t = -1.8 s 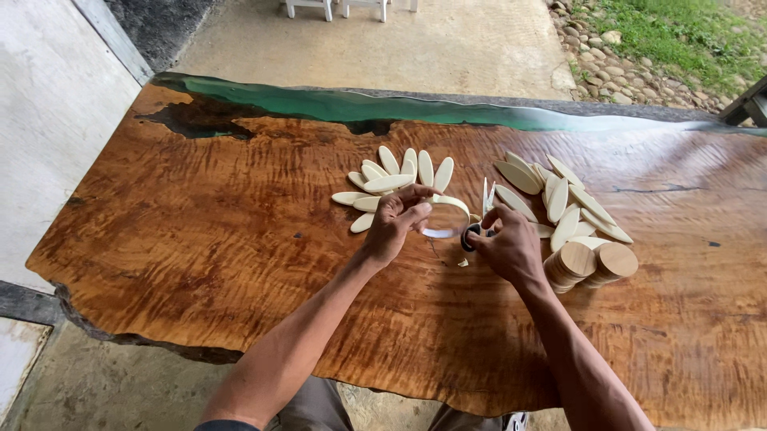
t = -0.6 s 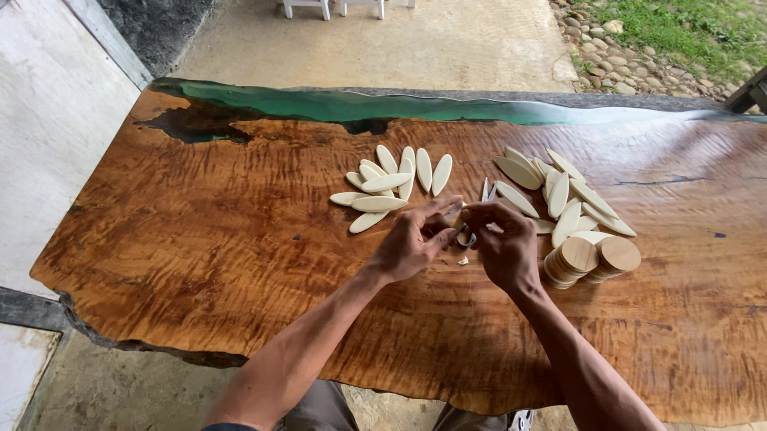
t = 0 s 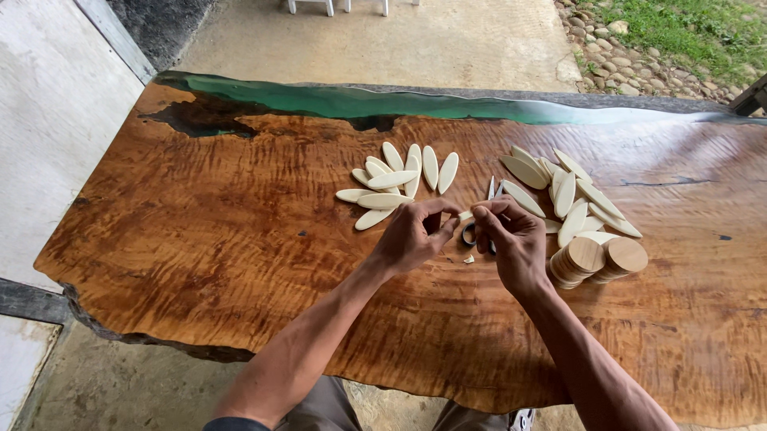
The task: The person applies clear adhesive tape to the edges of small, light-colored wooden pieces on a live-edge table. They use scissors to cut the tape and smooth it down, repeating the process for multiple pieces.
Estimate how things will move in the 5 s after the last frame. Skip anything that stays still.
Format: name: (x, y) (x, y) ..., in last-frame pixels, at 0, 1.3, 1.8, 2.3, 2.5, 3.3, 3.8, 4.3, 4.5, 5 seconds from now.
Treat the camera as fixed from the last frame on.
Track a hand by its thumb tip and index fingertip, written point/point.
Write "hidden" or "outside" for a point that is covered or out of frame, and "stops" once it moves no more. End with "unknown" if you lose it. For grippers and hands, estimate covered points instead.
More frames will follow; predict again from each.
roll of adhesive tape: (459, 220) (442, 222) (410, 208) (398, 215) (400, 219) (419, 223) stops
black-handled scissors: (485, 218) (485, 218) (483, 225) (478, 214) (477, 229) (463, 231) (463, 231) (466, 234) (467, 235) (469, 246)
left hand: (456, 222)/(465, 218) (441, 220)/(442, 223) (430, 200)/(430, 200) (428, 201)/(431, 204) (429, 206)/(430, 211) (426, 219)/(433, 221) (428, 224)/(439, 223) (437, 226)/(439, 229) (437, 227)/(434, 236) (429, 230)/(431, 232)
right hand: (475, 211)/(471, 213) (483, 202)/(478, 205) (472, 251)/(488, 245) (466, 239)/(472, 215) (455, 248)/(466, 216) (458, 258)/(468, 227) (460, 257)/(467, 229) (461, 258)/(466, 236) (465, 263)/(467, 239) (463, 280)/(463, 248)

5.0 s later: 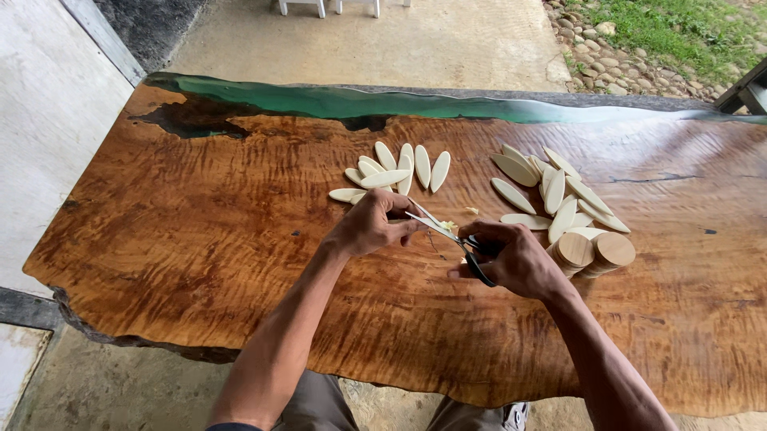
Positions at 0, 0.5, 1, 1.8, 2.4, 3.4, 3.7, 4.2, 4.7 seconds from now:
roll of adhesive tape: (413, 220) (412, 211) (405, 215) (402, 222) (386, 200) (406, 193) stops
black-handled scissors: (460, 242) (482, 200) (470, 210) (436, 219) (446, 194) stops
pale oval wooden piece: (588, 195) (588, 195) (588, 195) (588, 195) (502, 150) (469, 136) (408, 152) (428, 160) (419, 175)
left hand: (421, 228)/(424, 229) (415, 198)/(430, 193) (410, 201)/(424, 177) (421, 250)/(427, 231) (396, 225)/(402, 218) (400, 190)/(403, 182) (419, 176)/(423, 171) (434, 196)/(430, 180) (439, 201)/(444, 206)
right hand: (456, 277)/(455, 246) (471, 229)/(493, 199) (468, 237)/(482, 218) (434, 234)/(442, 225) (500, 172)/(504, 158) (471, 152)/(474, 145) (439, 191)/(435, 191) (458, 192)/(468, 179) (457, 194)/(464, 181)

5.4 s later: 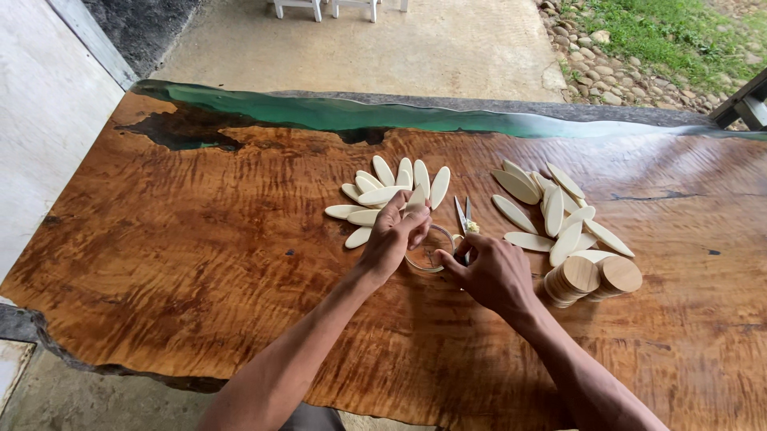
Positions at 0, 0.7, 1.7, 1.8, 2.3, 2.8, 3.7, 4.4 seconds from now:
roll of adhesive tape: (429, 248) (451, 231) (457, 242) (460, 243) (470, 243) (475, 237) (492, 237) (491, 237)
pale oval wooden piece: (415, 205) (414, 214) (416, 221) (413, 214) (430, 220) (447, 232) (456, 226) (455, 229)
left hand: (427, 212)/(429, 205) (452, 234)/(438, 213) (443, 221)/(442, 213) (446, 222)/(443, 208) (449, 220)/(449, 211) (454, 226)/(461, 212) (458, 235)/(468, 215) (455, 236)/(470, 221)
right hand: (438, 255)/(459, 261) (453, 241)/(458, 247) (456, 235)/(456, 235) (461, 230)/(461, 232) (468, 226)/(467, 230) (463, 230)/(466, 237) stops

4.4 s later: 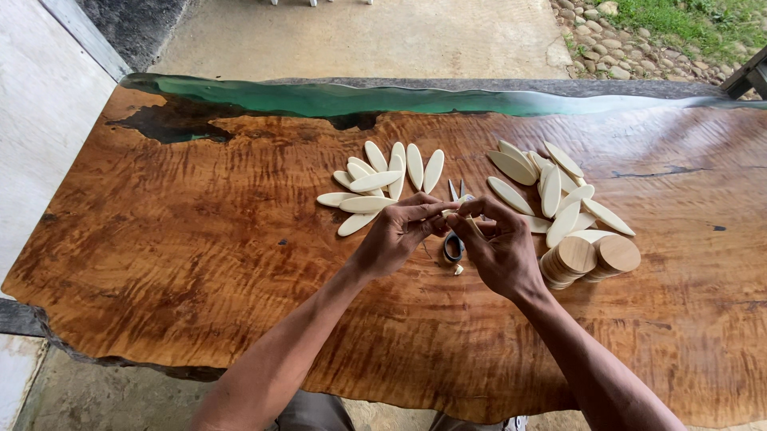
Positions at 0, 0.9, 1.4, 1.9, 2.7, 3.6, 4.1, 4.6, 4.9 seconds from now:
roll of adhesive tape: (472, 219) (472, 219) (473, 219) (472, 220) (481, 209) (495, 212) (491, 215) stops
pale oval wooden piece: (439, 212) (439, 212) (438, 212) (438, 213) (447, 213) (452, 205) stops

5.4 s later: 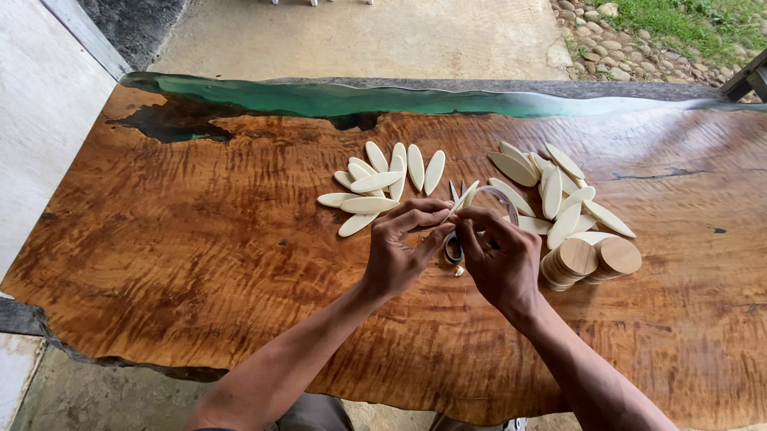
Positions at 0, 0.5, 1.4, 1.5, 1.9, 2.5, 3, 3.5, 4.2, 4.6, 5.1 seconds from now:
right hand: (459, 215)/(453, 216) (450, 215)/(474, 221) (457, 214)/(477, 246) (458, 215)/(478, 246) (460, 214)/(484, 251) (458, 218)/(485, 251) (459, 217)/(490, 255) (459, 218)/(482, 247) (456, 218)/(481, 245) (457, 218)/(483, 246) (453, 217)/(474, 238)

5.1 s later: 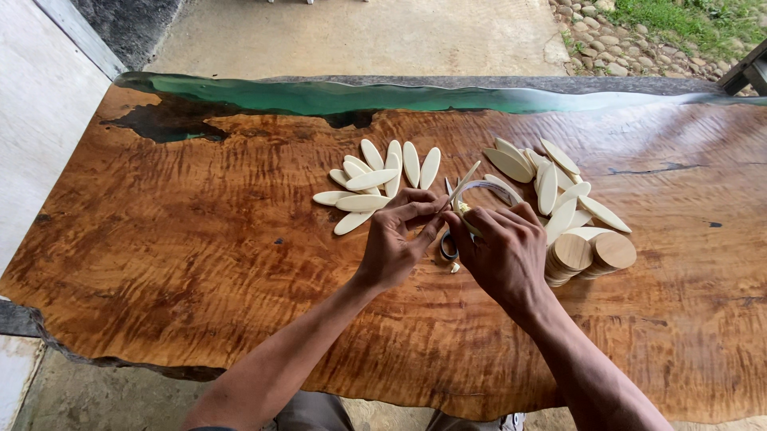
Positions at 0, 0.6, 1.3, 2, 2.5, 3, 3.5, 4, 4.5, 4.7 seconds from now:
roll of adhesive tape: (487, 210) (483, 209) (487, 195) (493, 192) (497, 195) (495, 195) (497, 195) (494, 196) (490, 199) (488, 201)
left hand: (446, 218)/(447, 197) (443, 212)/(443, 205) (434, 206)/(434, 204) (437, 208)/(438, 209) (442, 214)/(442, 214) (440, 214)/(439, 214) (439, 217)/(444, 210) (440, 220)/(442, 218) (443, 223)/(425, 198) (440, 221)/(438, 192)
right hand: (448, 212)/(469, 234) (455, 217)/(463, 229) (450, 207)/(459, 219) (445, 201)/(470, 221) (446, 205)/(472, 229) (447, 207)/(473, 227) (447, 205)/(472, 226) (449, 208)/(470, 225) (443, 211)/(467, 223) (440, 211)/(464, 215)

